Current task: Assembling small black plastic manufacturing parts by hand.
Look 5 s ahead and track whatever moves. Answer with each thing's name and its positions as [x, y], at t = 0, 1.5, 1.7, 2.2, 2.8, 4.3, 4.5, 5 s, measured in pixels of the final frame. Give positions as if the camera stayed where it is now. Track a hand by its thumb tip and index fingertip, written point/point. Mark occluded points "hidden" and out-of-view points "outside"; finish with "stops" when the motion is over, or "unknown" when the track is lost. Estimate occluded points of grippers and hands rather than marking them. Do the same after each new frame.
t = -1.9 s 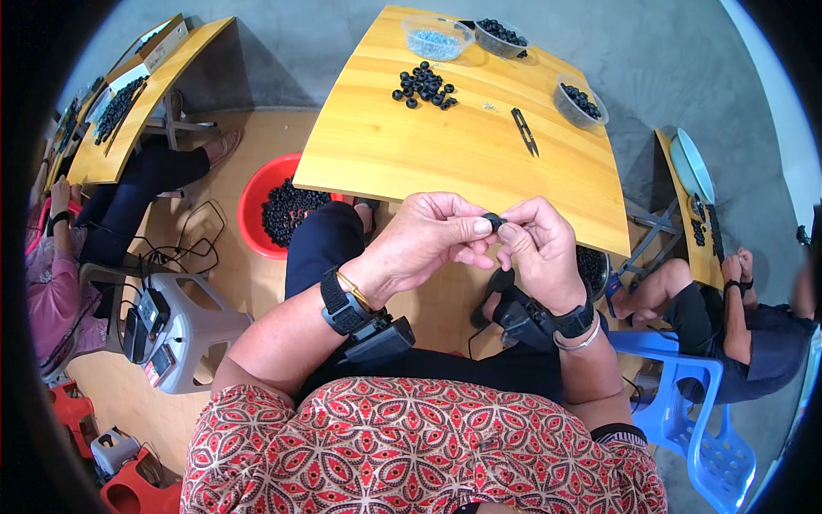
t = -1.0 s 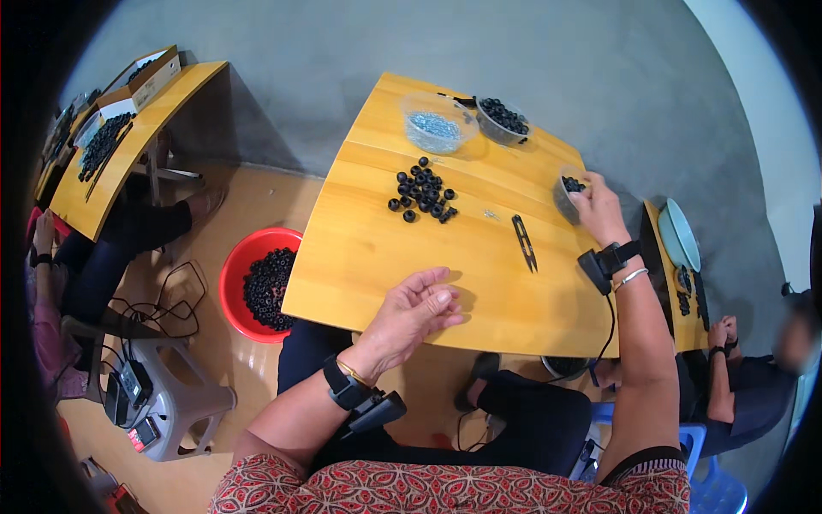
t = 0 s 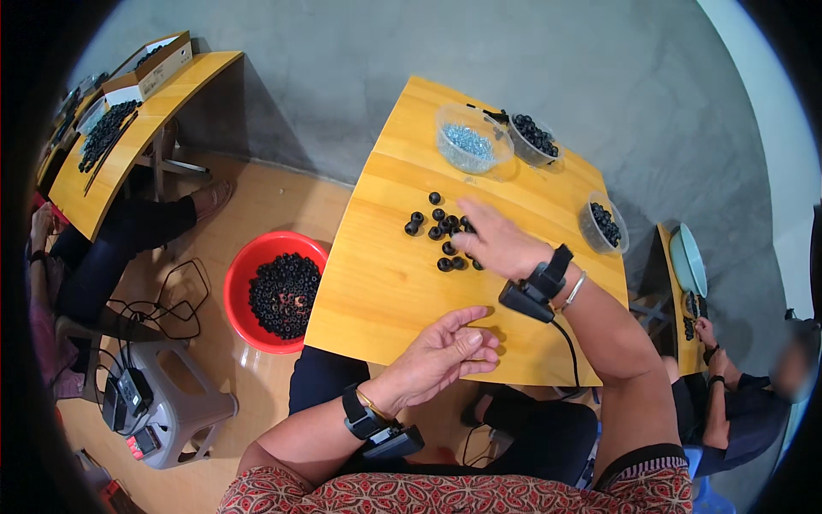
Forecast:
small black plastic plunger: hidden hidden hidden hidden hidden [510, 253] [516, 266] [504, 292]
pile of black plastic parts: [447, 231] [465, 240] stops
left hand: [475, 336]/[486, 316] [404, 290]/[424, 282] [404, 287]/[425, 279] [436, 308]/[440, 294] [461, 321]/[456, 295] [439, 304]/[440, 282] [433, 299]/[436, 281] [442, 309]/[453, 288]
right hand: [456, 241]/[463, 203] [524, 229]/[523, 224] [513, 231]/[514, 225] [500, 236]/[502, 228] [500, 261]/[503, 249] [508, 258]/[510, 254] [514, 268]/[513, 264] [503, 293]/[501, 291]

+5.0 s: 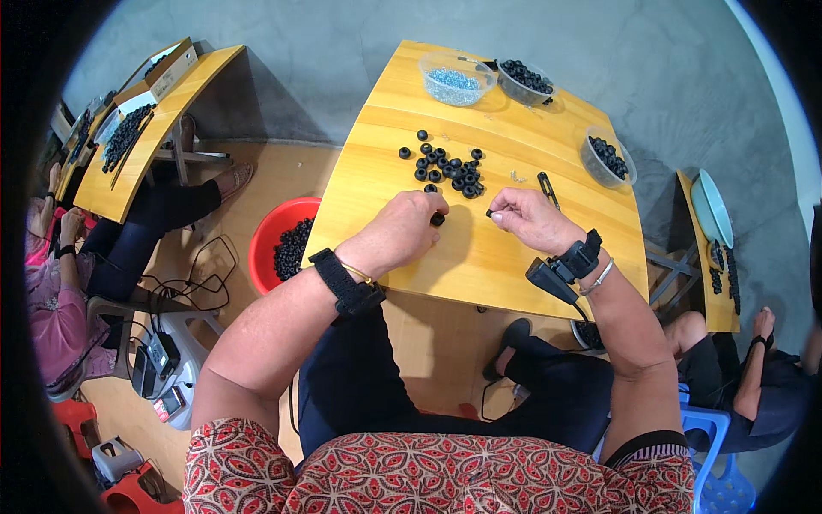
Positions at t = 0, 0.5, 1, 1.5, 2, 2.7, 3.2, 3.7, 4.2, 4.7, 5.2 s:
round black plastic housing: [437, 220] [459, 233] [503, 231] [478, 235] [477, 231] [492, 237] [492, 240] [492, 248] [486, 240] [487, 243] [483, 251]
small black plastic plunger: [489, 213] [497, 216] [509, 215] [491, 205] stops
left hand: [431, 235]/[441, 216] [450, 229]/[468, 233] [492, 228]/[504, 232] [469, 236]/[486, 235] [469, 233]/[488, 231] [485, 239]/[500, 235] [488, 251]/[494, 240] [487, 254]/[491, 251] [476, 240]/[493, 238] [480, 246]/[494, 247] [475, 250]/[491, 249]
right hand: [494, 220]/[493, 219] [500, 223]/[502, 219] [513, 224]/[517, 218] [489, 150]/[491, 148] [461, 136]/[464, 136] [532, 242]/[531, 233] [517, 248]/[519, 242] [500, 257]/[502, 249] [504, 253]/[503, 242] [494, 265]/[490, 255] [499, 203]/[501, 197]

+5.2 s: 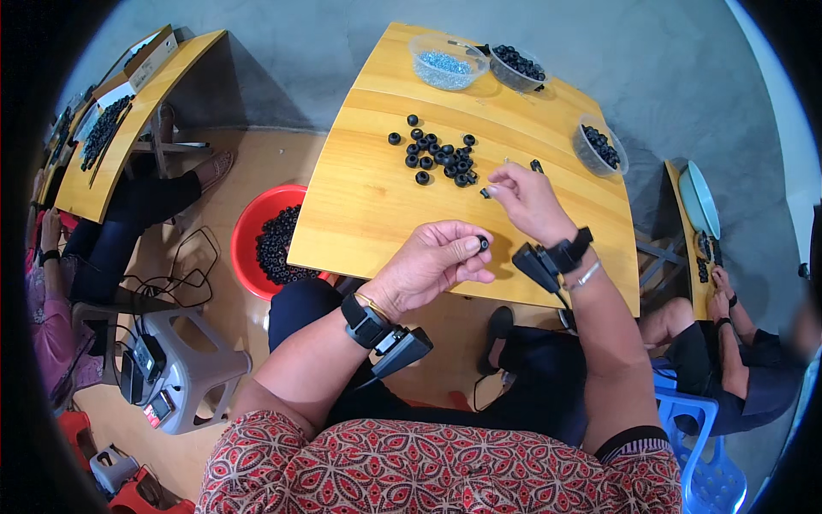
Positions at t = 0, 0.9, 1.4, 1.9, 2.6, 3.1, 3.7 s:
small black plastic plunger: [485, 193] [513, 229] [498, 236] [503, 243] stops
right hand: [494, 191]/[495, 185] [517, 236]/[514, 225] [500, 244]/[498, 231] [500, 252]/[505, 244] [501, 253]/[503, 246] stops

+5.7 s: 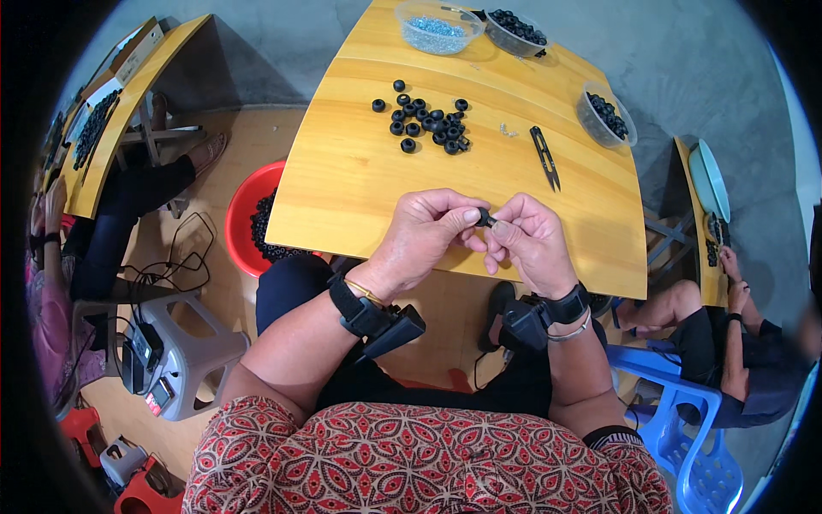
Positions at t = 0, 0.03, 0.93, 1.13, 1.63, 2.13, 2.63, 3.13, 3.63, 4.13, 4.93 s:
round black plastic housing: [482, 216] [481, 216] [482, 219] [485, 220] [484, 219] [484, 222] [493, 233] [500, 245] [506, 239] [513, 235] [517, 243]
left hand: [472, 215]/[485, 210] [473, 215]/[485, 210] [477, 214]/[481, 188] [480, 214]/[479, 190] [480, 219]/[483, 208] [486, 225]/[492, 212] [510, 303]/[513, 183] [533, 291]/[523, 239] [533, 275]/[530, 234] [501, 228]/[509, 249] [534, 286]/[518, 191]
right hand: [493, 225]/[496, 225] [493, 226]/[496, 226] [486, 232]/[478, 206] [483, 235]/[465, 206] [479, 232]/[474, 208] [472, 239]/[468, 213] [471, 256]/[484, 221] [477, 259]/[489, 230] [488, 254]/[496, 229] [488, 252]/[497, 218] [503, 255]/[509, 229]

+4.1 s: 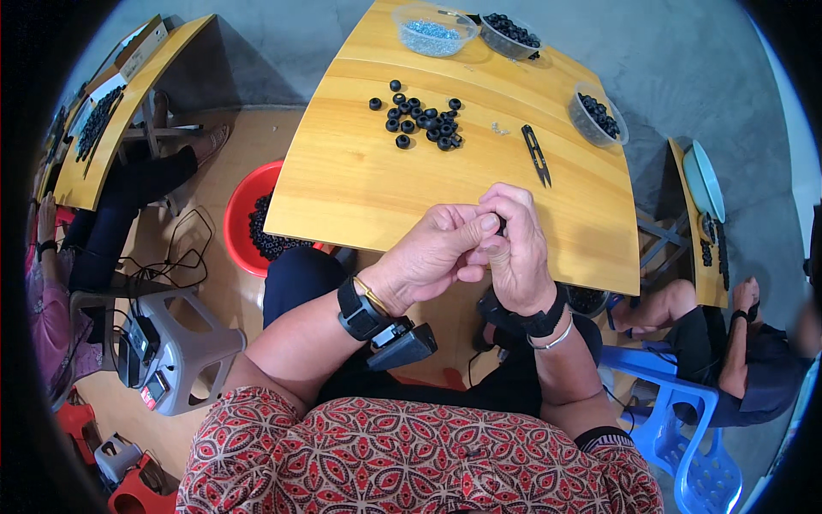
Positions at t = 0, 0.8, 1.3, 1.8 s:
round black plastic housing: [500, 224] [504, 231] [492, 240] [522, 215]
left hand: [488, 217]/[497, 238] [520, 270]/[505, 184] [530, 253]/[528, 231] [489, 204]/[507, 216]
right hand: [476, 240]/[485, 208] [490, 243]/[497, 219] [469, 258]/[477, 234] [534, 229]/[506, 209]

